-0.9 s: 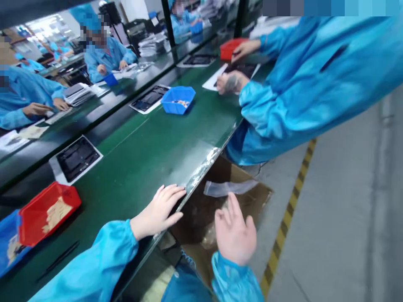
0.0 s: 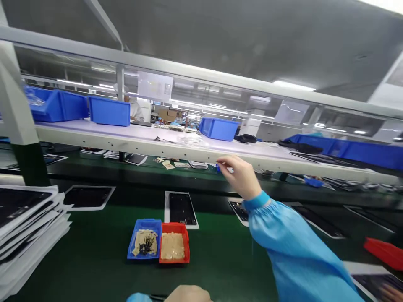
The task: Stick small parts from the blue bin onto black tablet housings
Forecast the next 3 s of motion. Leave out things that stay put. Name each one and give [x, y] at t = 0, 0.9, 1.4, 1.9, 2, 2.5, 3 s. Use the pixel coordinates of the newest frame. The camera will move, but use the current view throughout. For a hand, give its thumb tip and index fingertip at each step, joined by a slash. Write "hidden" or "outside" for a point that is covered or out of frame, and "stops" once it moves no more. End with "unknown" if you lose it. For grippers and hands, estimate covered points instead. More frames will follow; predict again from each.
clear plastic bag: hidden hidden [215, 294] outside [243, 299] [246, 295] [247, 291]
bunch of small black parts: [161, 139] [161, 126] [250, 260] [250, 260] [250, 260] [250, 260] hidden
right hand: [220, 165]/[216, 165] [162, 132]/[165, 133] [248, 270]/[249, 279] [260, 283]/[260, 289] [266, 287]/[262, 291] [264, 296]/[255, 292] [264, 298]/[253, 284]

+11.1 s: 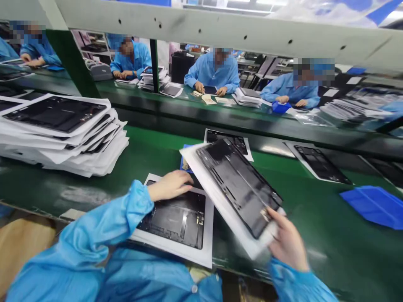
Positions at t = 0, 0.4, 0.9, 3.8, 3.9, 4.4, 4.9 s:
black tablet housing on white sheet: [173, 216] [170, 216] [165, 210] hidden hidden hidden hidden
black tablet housing on white sheet: [238, 186] [249, 212] [263, 245] [191, 214] [193, 211] [209, 219] [209, 218]
black tweezers: [233, 199] [267, 218] [314, 245] [268, 214] stops
thin silver pry tool: hidden hidden hidden hidden hidden [253, 235] [201, 216]
left hand: [193, 190]/[193, 183] [178, 193]/[175, 189] [170, 195]/[176, 194] [152, 227]/[158, 211] [154, 232]/[160, 213] [178, 268]/[189, 265] [182, 206]/[182, 209]

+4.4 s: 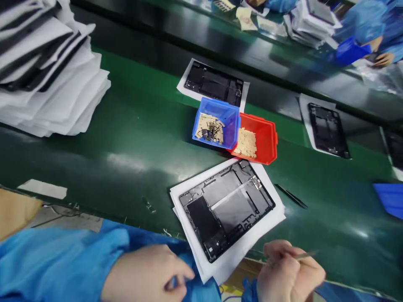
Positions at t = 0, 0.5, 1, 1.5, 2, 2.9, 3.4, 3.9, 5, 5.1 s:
black tablet housing on white sheet: [228, 209] [225, 205] [226, 198] stops
thin silver pry tool: [303, 255] [216, 204] [200, 196] [199, 196] [199, 196] [198, 195] [199, 195] [199, 196] [202, 197] [202, 201]
left hand: [184, 271]/[198, 268] [192, 189]/[191, 192] [185, 193]/[186, 199] [183, 194]/[186, 198] [184, 200]/[195, 193] [183, 206]/[199, 197] [184, 206]/[198, 197] [184, 206]/[198, 196] [194, 199]/[196, 185] [195, 198]/[196, 185]
right hand: [287, 251]/[278, 257] [216, 205]/[217, 201] [204, 205]/[202, 197] [203, 205]/[200, 199] [203, 204]/[201, 200] [203, 203]/[201, 200] [203, 204]/[201, 201] [204, 204]/[201, 201] [205, 204]/[205, 203] [206, 206]/[206, 204]

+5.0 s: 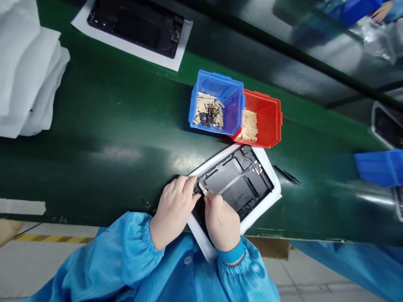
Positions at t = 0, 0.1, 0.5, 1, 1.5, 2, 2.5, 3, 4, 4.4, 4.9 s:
thin silver pry tool: [203, 189] [204, 193] [201, 188] [202, 188] [201, 188] [204, 187] [234, 208] [203, 190] stops
left hand: [196, 192]/[196, 177] [196, 192]/[196, 177] [198, 193]/[196, 178] [198, 190]/[196, 180] [198, 189]/[197, 181] [199, 189]/[194, 183] [199, 194]/[195, 180] [199, 191]/[195, 182] [199, 188]/[195, 184] [199, 188]/[194, 187] [199, 189]/[192, 188]
right hand: [207, 197]/[206, 194] [209, 198]/[208, 195] [207, 194]/[206, 192] [206, 194]/[206, 193] [206, 193]/[206, 192] [208, 193]/[208, 191] [236, 214]/[232, 210] [209, 195]/[207, 193] [207, 193]/[204, 190] stops

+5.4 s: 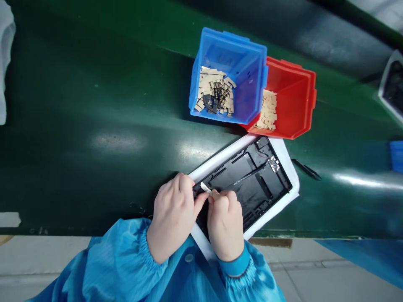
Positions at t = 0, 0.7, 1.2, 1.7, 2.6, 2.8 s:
thin silver pry tool: [206, 189] [207, 188] [209, 188] [213, 188] [203, 196] [203, 197]
left hand: [202, 191]/[192, 190] [203, 190]/[191, 189] [206, 190]/[191, 189] [208, 191]/[191, 188] [189, 221]/[199, 205] [193, 215]/[192, 196]
right hand: [212, 196]/[209, 193] [213, 196]/[210, 194] [214, 195]/[211, 196] [218, 197]/[213, 195] [210, 203]/[207, 195] [209, 204]/[207, 194]

